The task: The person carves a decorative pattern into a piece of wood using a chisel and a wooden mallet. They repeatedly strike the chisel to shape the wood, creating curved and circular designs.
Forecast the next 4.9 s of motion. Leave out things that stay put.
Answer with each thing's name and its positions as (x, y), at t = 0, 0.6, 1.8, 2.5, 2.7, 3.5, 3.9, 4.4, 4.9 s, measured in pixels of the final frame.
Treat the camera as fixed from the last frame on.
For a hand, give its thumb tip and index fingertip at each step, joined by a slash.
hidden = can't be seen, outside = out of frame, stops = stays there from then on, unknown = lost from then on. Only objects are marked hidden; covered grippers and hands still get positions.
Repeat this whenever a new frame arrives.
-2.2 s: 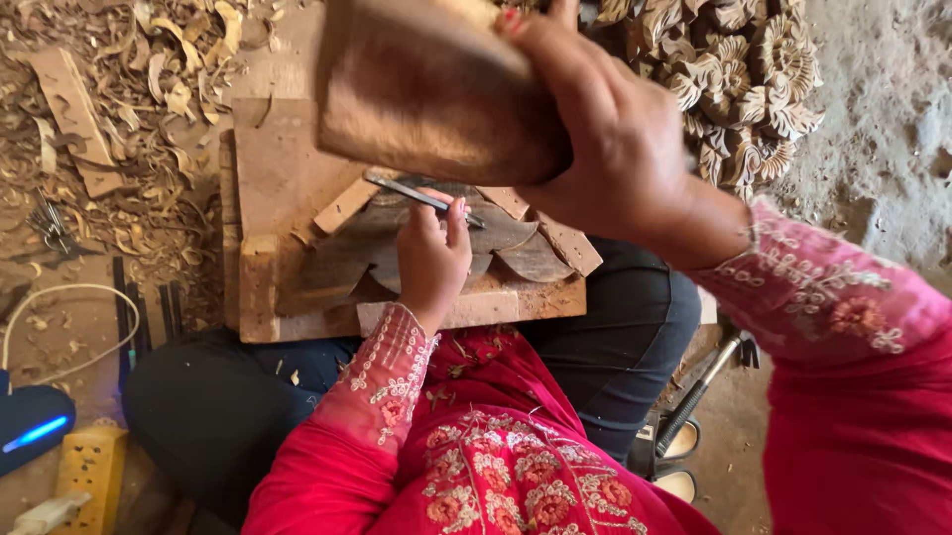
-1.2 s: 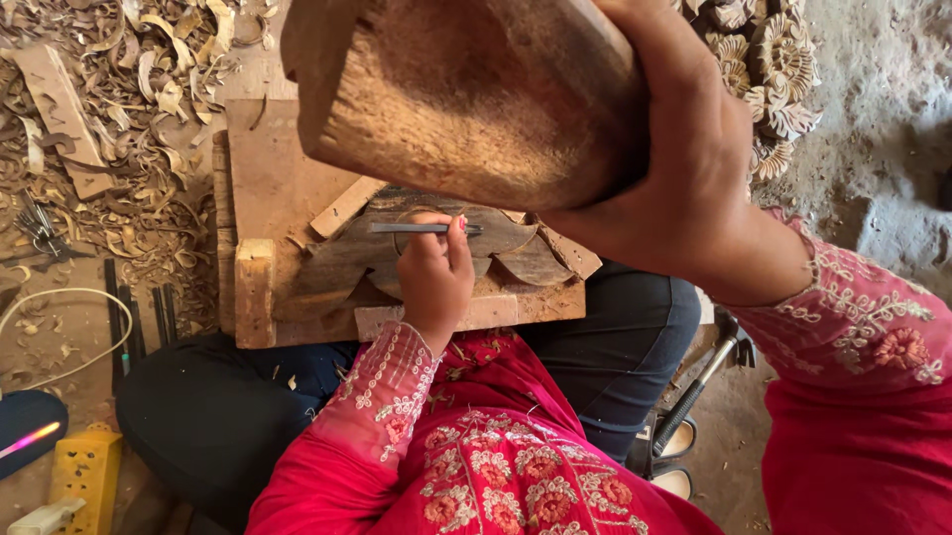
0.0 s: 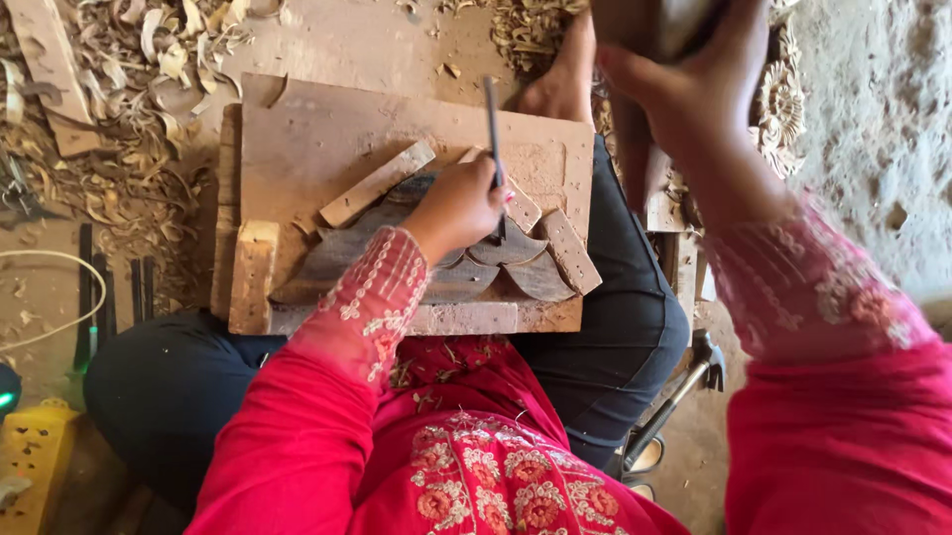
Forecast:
wooden mallet: (652, 45) (743, 35) (660, 127) (631, 244) (547, 299) (557, 299) (688, 419) (595, 331) (747, 360)
thin metal chisel: (495, 156) (528, 165) (549, 192) (374, 213) (416, 268) (490, 296) (488, 279) (485, 277) (491, 260)
left hand: (506, 189)/(500, 185) (527, 207)/(517, 192) (532, 219)/(534, 204) (402, 236)/(389, 235) (423, 288)/(432, 268) (519, 325)/(500, 314) (513, 302)/(497, 298) (516, 295)/(499, 284) (521, 279)/(501, 269)
right hand: (608, 85)/outside (680, 86)/outside (656, 176)/(734, 89) (609, 309)/(663, 238) (537, 351)/(596, 284) (539, 356)/(600, 289) (561, 413)/(633, 350) (577, 399)/(658, 324) (636, 398)/(657, 311)

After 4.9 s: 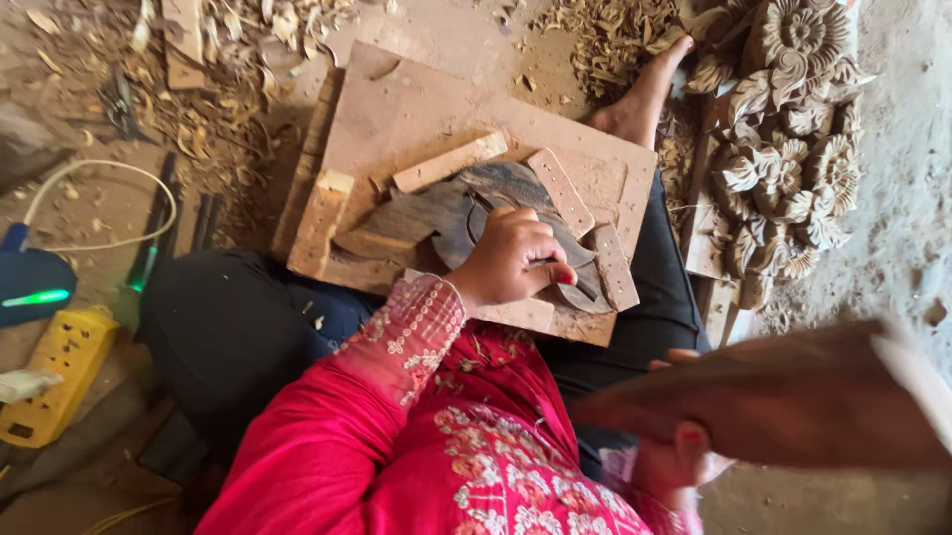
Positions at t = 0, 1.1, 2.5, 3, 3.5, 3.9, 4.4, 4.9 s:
wooden mallet: (781, 404) (660, 254) (708, 223) (791, 159) (684, 202) (727, 226) (786, 291) (638, 301)
thin metal chisel: (547, 262) (550, 210) (545, 181) (550, 195) (554, 219) (550, 230) (543, 250) (525, 254)
left hand: (573, 285)/(554, 272) (583, 209)/(556, 212) (572, 163)/(571, 172) (578, 171)/(576, 186) (591, 194)/(580, 216) (594, 211)/(575, 231) (591, 248)/(566, 259) (579, 255)/(548, 265)
right hand: (666, 417)/(696, 344) (623, 323)/(711, 242) (653, 294)/(740, 229) (718, 204)/(839, 151) (680, 253)/(777, 197) (695, 283)/(776, 233) (722, 343)/(725, 286) (627, 368)/(703, 284)

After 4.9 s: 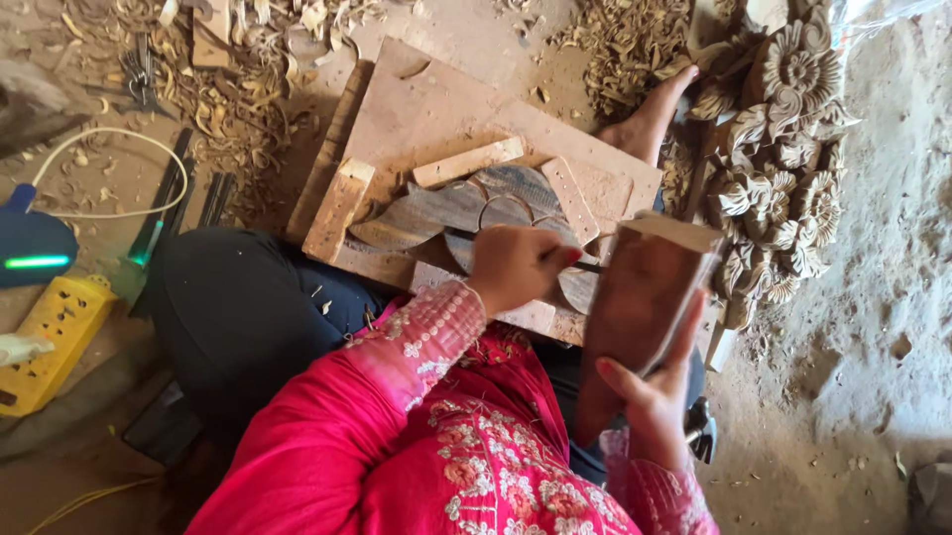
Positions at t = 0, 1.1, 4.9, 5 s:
wooden mallet: (643, 305) (579, 241) hidden (360, 66)
thin metal chisel: (533, 251) (361, 114) (368, 150) (380, 169)
left hand: (587, 256)/(554, 264) (389, 144)/(379, 137) (416, 172)/(404, 170) (415, 173)/(404, 172)
right hand: (629, 369)/(706, 293) (565, 302)/(633, 238) unknown

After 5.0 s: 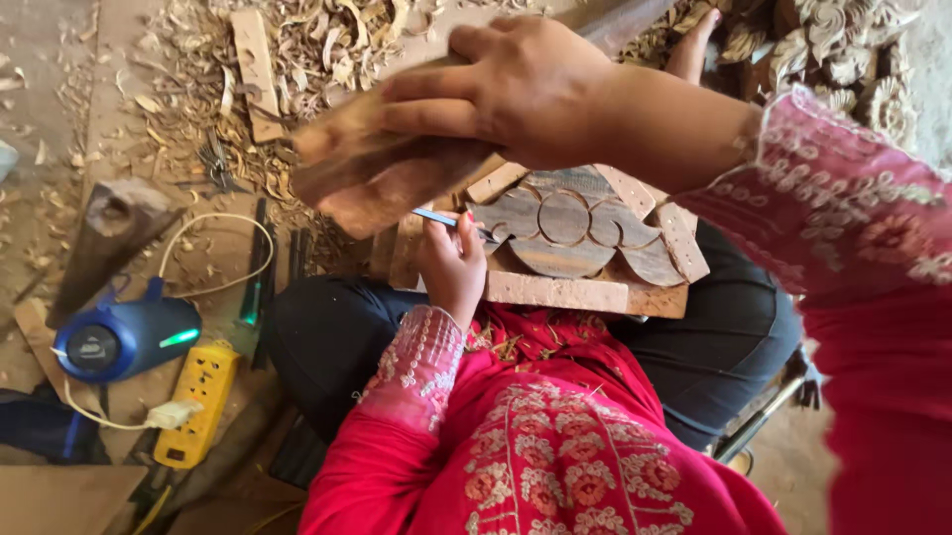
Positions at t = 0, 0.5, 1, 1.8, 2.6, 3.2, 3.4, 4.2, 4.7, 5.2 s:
wooden mallet: (409, 146) (405, 140) (646, 218) (669, 283) (671, 280) (677, 283) (675, 284) (824, 185) (829, 199) (745, 214)
thin metal chisel: (434, 217) (443, 221) (366, 264) (433, 154) (622, 274) (611, 252) (606, 241) (609, 199) (607, 210) (599, 212)
left hand: (467, 213)/(456, 214) (470, 218)/(460, 219) (412, 245)/(405, 240) (446, 167)/(424, 168) (606, 264)/(627, 259) (647, 272)/(627, 258) (648, 256)/(630, 254) (643, 194)/(621, 212) (653, 205)/(628, 218) (635, 201)/(621, 216)
right hand: (460, 134)/(375, 96) (465, 148)/(368, 85) (644, 286)/(688, 195) (662, 340)/(713, 277) (659, 340)/(712, 275) (662, 341)/(714, 275) (661, 344)/(713, 276) (734, 266)/(878, 222) (748, 276)/(906, 236) (704, 277)/(808, 233)

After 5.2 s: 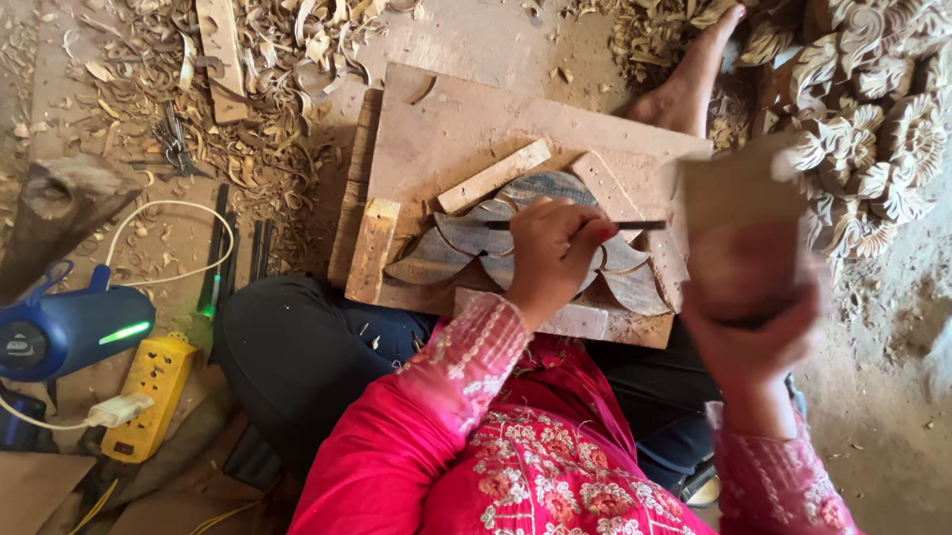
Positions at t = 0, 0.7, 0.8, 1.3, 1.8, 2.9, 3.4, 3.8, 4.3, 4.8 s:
wooden mallet: (744, 238) (810, 101) (685, 94) (803, 110) (663, 79) (709, 4) (552, 23) (591, 95) (632, 170) (642, 283)
thin metal chisel: (577, 224) (570, 140) (556, 143) (545, 150) (538, 148) (496, 121) (475, 141) (467, 139) (474, 292) (488, 241)
left hand: (617, 217)/(602, 230) (590, 127)/(588, 132) (582, 120)/(580, 121) (536, 179)/(533, 171) (534, 182)/(524, 164) (507, 164)/(490, 158) (499, 160)/(480, 162) (493, 171)/(476, 166) (491, 304)/(487, 301) (490, 231)/(482, 227)
right hand: (690, 298)/(810, 274) (712, 162)/(819, 99) (690, 159)/(767, 84) (716, 164)/(894, 89) (711, 128)/(745, 65) outside (601, 52)/outside unknown

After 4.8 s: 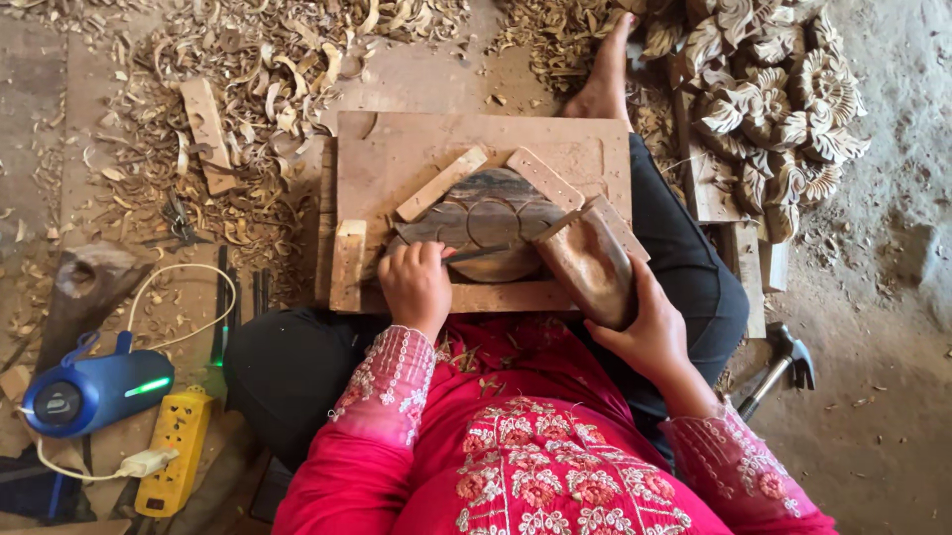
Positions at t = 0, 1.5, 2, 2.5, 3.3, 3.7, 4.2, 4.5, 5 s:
wooden mallet: (589, 267) (544, 111) (566, 118) (595, 270) (598, 272) (619, 270) stops
thin metal chisel: (446, 259) (416, 186) (434, 309) (379, 197) (108, 335) (223, 355) (233, 303) stops
left hand: (446, 249)/(439, 248) (438, 206)/(428, 206) (449, 296)/(453, 291) (392, 219)/(390, 212) (136, 352)/(135, 348) (212, 369)/(203, 359) (233, 342)/(231, 337) (234, 376)/(243, 377) (226, 331)/(223, 335)
right hand: (588, 323)/(631, 252) (543, 202)/(624, 71) (568, 210)/(615, 95) (600, 330)/(639, 254) (593, 330)/(643, 257) (612, 327)/(664, 260) (623, 325)/(677, 265) (619, 326)/(672, 266) (619, 322)/(671, 255)

